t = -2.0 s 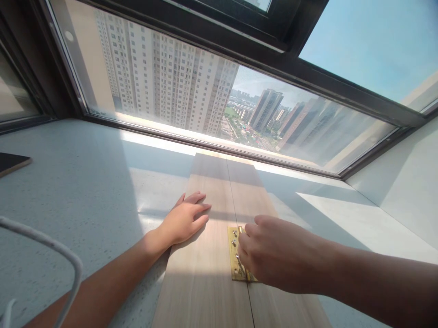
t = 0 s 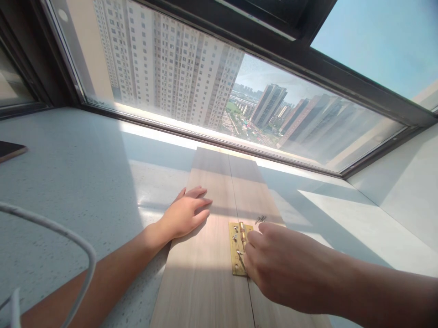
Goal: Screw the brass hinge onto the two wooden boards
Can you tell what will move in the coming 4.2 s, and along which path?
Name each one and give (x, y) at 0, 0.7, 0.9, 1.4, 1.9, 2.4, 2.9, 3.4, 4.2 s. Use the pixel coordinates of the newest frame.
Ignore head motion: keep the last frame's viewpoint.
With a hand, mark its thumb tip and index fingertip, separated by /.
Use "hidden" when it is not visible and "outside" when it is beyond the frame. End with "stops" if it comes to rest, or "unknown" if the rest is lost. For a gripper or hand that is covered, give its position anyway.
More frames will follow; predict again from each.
stubby black-handled screwdriver: (243, 254) (244, 253) (244, 252) (244, 250) (241, 252) (243, 249) (262, 251) (257, 253) (260, 258)
left hand: (208, 210)/(213, 203) (208, 211)/(213, 203) (207, 210)/(213, 203) (207, 210)/(212, 203) (207, 210)/(212, 203) (214, 210)/(214, 208) (278, 265)/(277, 253) (276, 250)/(267, 268) (282, 245)/(254, 271)
right hand: (264, 268)/(267, 278) (267, 260)/(263, 266) (262, 269)/(262, 277) (256, 249)/(259, 256) (259, 273)/(256, 281) (229, 219)/(234, 220) (274, 206)/(251, 200) (312, 224)/(303, 228) (301, 224)/(293, 229)

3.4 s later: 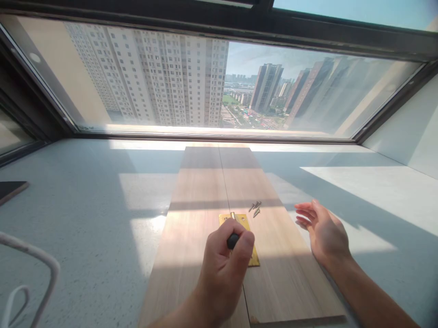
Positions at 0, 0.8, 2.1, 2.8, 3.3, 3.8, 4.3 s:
stubby black-handled screwdriver: (233, 241) (229, 245) (240, 231) (239, 235) (238, 237) (238, 234) (237, 249)
left hand: (251, 233)/(246, 255) (249, 227)/(229, 260) (240, 196)/(235, 236) (259, 210)/(243, 248) (254, 214)/(233, 246) (246, 202)/(243, 236) (261, 232)/(231, 257)
right hand: (312, 200)/(303, 206) (299, 202)/(293, 209) (298, 204)/(292, 213) (296, 204)/(291, 214) (295, 204)/(291, 214) (292, 205)/(289, 215) (292, 206)/(289, 215)

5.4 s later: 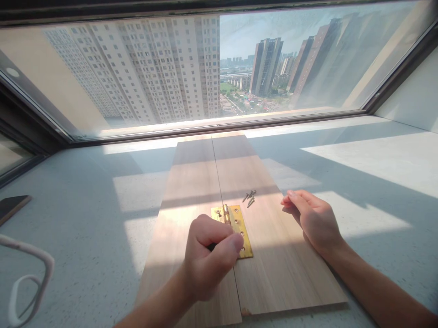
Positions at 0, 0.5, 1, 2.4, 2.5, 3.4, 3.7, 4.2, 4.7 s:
stubby black-handled screwdriver: (212, 246) (214, 255) (215, 264) (215, 219) (215, 218) (216, 213) (216, 212) (205, 242) (217, 241)
left hand: (242, 234)/(211, 257) (224, 215)/(231, 221) (238, 236)/(214, 269) (220, 182)/(206, 215) (218, 181)/(208, 212) (258, 191)/(231, 220) (221, 175)/(215, 208) (214, 209)/(202, 244) (207, 216)/(213, 249)

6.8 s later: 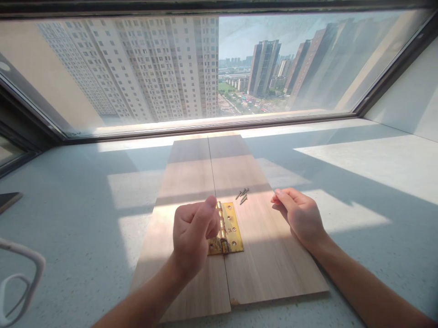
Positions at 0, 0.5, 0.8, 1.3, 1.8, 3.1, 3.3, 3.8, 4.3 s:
small metal screw: hidden hidden (245, 202) (227, 240) (208, 244) (207, 245) (204, 248) (207, 241) (205, 241)
left hand: (220, 199)/(199, 239) (225, 191)/(211, 226) (229, 201)/(221, 241) (214, 208)/(209, 239) (192, 180)/(174, 214) (188, 172)/(169, 206) (187, 171)/(169, 206) (190, 172)/(169, 205) (196, 187)/(182, 199)
right hand: (276, 191)/(274, 201) (243, 199)/(254, 204) (246, 202)/(251, 207) (229, 236)/(232, 240) (214, 243)/(212, 250) (208, 243)/(219, 251) (206, 250)/(205, 235) (208, 239)/(219, 248) (206, 244)/(210, 242)

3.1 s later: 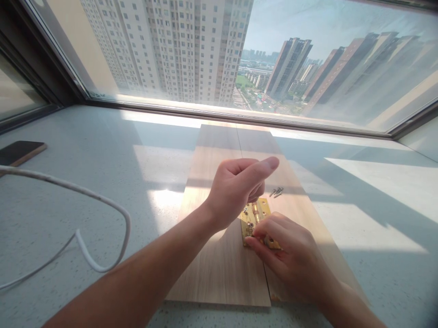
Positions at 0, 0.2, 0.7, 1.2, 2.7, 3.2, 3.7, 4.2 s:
stubby black-handled screwdriver: hidden hidden hidden hidden (267, 194) (273, 208) (279, 214) (280, 223)
left hand: (281, 158)/(240, 191) (283, 156)/(242, 191) (285, 158)/(242, 190) (281, 176)/(260, 187) (290, 188)/(284, 194) (298, 215)/(289, 215) (305, 223)/(296, 224) (311, 244)/(299, 229)
right hand: (252, 236)/(262, 246) (250, 242)/(249, 228) (252, 232)/(260, 243) (248, 237)/(250, 235) (292, 227)/(298, 230) (299, 227)/(302, 239) (299, 227)/(306, 244) (300, 228)/(306, 245)

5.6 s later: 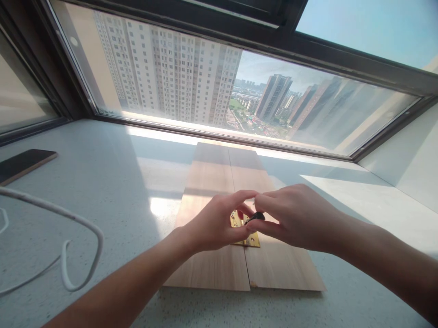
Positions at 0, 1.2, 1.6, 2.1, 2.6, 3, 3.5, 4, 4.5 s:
left hand: (254, 227)/(265, 204) (252, 231)/(264, 200) (257, 231)/(261, 199) (252, 231)/(267, 202) (253, 239)/(266, 205) (257, 240)/(266, 201) (254, 241)/(256, 196) (252, 238)/(255, 191) (255, 236)/(262, 201)
right hand: (252, 219)/(263, 219) (252, 229)/(254, 221) (252, 223)/(268, 225) (254, 228)/(252, 221) (261, 224)/(254, 228) (261, 230)/(257, 227) (256, 223)/(251, 223) (250, 221)/(250, 222) (251, 222)/(254, 225)

